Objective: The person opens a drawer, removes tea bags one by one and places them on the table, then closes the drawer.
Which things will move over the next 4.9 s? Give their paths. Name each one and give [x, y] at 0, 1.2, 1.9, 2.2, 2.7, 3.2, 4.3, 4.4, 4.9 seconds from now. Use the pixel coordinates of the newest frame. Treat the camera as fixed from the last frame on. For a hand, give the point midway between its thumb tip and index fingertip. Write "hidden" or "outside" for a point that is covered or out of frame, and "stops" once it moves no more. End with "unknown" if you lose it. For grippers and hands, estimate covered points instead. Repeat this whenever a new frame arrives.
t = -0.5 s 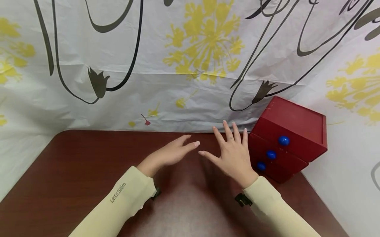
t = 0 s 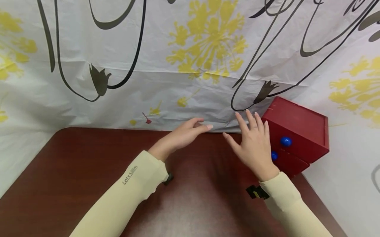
left hand: [212, 122] [239, 114] [248, 120] [247, 122] [246, 107] [261, 108] unknown
right hand: [234, 125] [277, 121] [294, 122] [300, 123] [312, 124] [316, 129] [316, 129] [316, 128] [318, 126]

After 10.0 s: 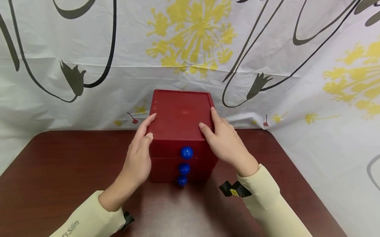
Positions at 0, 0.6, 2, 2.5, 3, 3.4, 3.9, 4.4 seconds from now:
red plastic drawer cabinet: [182, 135] [177, 133] [175, 128] stops
red drawer with blue knob: [185, 151] [180, 148] [178, 141] stops
left hand: [156, 123] [147, 119] [147, 114] [150, 110] [159, 104] [157, 98] stops
right hand: [211, 114] [205, 112] [202, 107] [201, 105] [201, 106] [202, 106] [205, 106] [216, 127]

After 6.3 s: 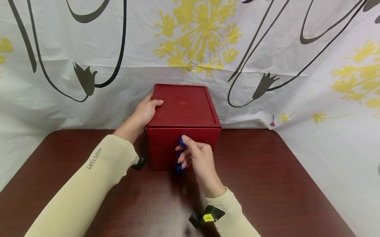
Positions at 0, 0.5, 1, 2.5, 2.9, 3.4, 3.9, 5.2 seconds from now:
red drawer with blue knob: [183, 138] [183, 142] [184, 145] [184, 151] stops
right hand: [183, 144] [184, 148] [184, 154] [186, 163] [186, 164] [187, 165] [202, 171] [189, 129]

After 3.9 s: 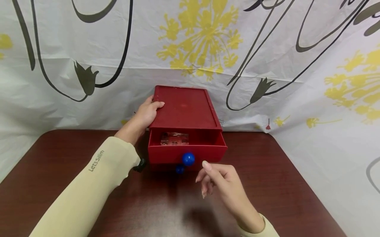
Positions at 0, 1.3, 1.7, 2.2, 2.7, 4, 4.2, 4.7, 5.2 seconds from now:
red and black tea bag packet: [175, 140] [175, 140] [175, 140] [175, 140] [175, 140] [173, 149] [174, 147] [178, 146] [186, 142]
right hand: [204, 172] [191, 131] [188, 144] [187, 152] [185, 150] [187, 151] [188, 151] [196, 151] [204, 146]

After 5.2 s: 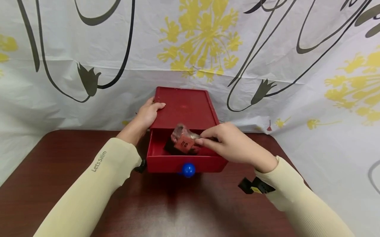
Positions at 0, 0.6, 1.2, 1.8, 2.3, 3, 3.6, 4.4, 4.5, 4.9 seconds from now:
red and black tea bag packet: [183, 142] [205, 138] [229, 144] [231, 149] [230, 149] [234, 136] [239, 140] [243, 146] [243, 147] [242, 150]
right hand: [204, 146] [228, 151] [242, 166] [243, 169] [242, 167] [246, 155] [253, 158] [260, 161] [260, 161] [259, 163]

